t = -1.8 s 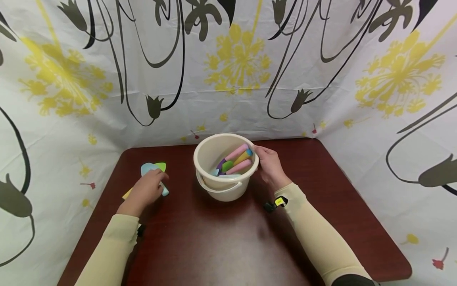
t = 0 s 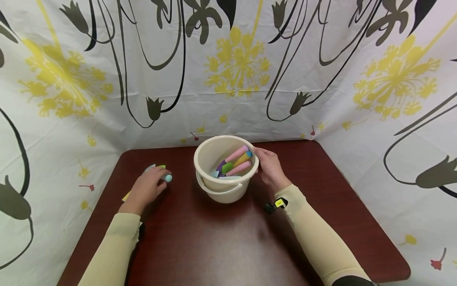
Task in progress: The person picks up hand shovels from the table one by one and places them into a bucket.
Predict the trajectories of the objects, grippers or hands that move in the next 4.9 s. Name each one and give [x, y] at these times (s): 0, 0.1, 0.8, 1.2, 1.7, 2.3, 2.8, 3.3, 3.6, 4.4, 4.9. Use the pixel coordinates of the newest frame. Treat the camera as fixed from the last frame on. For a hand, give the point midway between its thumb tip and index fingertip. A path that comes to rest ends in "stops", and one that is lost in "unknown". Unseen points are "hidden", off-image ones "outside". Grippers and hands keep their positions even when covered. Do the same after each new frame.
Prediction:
light blue hand shovel: [157, 172] [157, 171] [146, 168] [139, 166] [136, 165] [134, 160] [143, 156] [149, 156] [153, 151] [177, 137] [194, 137]
left hand: [172, 179] [171, 176] [156, 166] [147, 160] [139, 157] [133, 151] [140, 145] [147, 140] [148, 133] [172, 116] [195, 117]

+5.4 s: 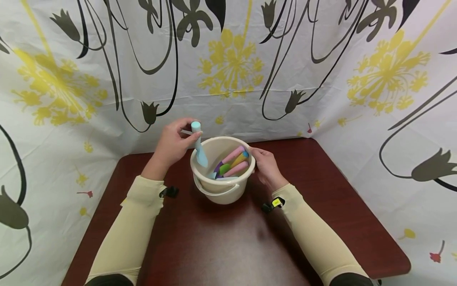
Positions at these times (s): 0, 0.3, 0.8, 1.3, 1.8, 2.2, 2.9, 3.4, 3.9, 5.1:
light blue hand shovel: [199, 147] [202, 152] [206, 157] [210, 160] [212, 164] [214, 167] [220, 169] [226, 169] [227, 170] [221, 172]
left hand: [205, 129] [211, 135] [218, 142] [223, 148] [225, 156] [228, 161] [234, 166] [235, 168] [237, 169] [207, 152]

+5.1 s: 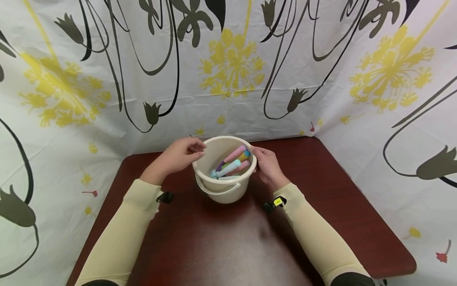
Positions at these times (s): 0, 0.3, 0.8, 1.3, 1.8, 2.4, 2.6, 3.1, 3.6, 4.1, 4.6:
left hand: [209, 152] [182, 156] [153, 178] [135, 193] [134, 198] [135, 199] [134, 199] [135, 199] [134, 195] [127, 184] [125, 178]

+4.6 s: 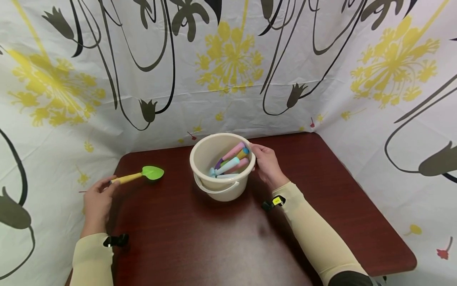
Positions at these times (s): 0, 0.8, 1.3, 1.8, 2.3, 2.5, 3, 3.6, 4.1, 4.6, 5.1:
green hand shovel with yellow handle: [139, 176] [143, 173] [143, 170] [145, 165] [145, 159] [146, 157] [155, 150] [182, 147] [202, 157] [212, 158] [214, 161]
left hand: [122, 177] [127, 170] [128, 167] [129, 159] [127, 150] [126, 148] [130, 139] [164, 134] [192, 140] [204, 139] [211, 141]

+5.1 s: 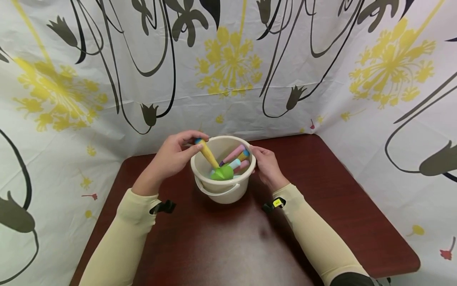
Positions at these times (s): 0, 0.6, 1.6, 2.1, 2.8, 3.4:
green hand shovel with yellow handle: [214, 163] [220, 168] [230, 173] [236, 172] [240, 171] [239, 173]
left hand: [210, 143] [223, 151] [240, 165] [249, 168] stops

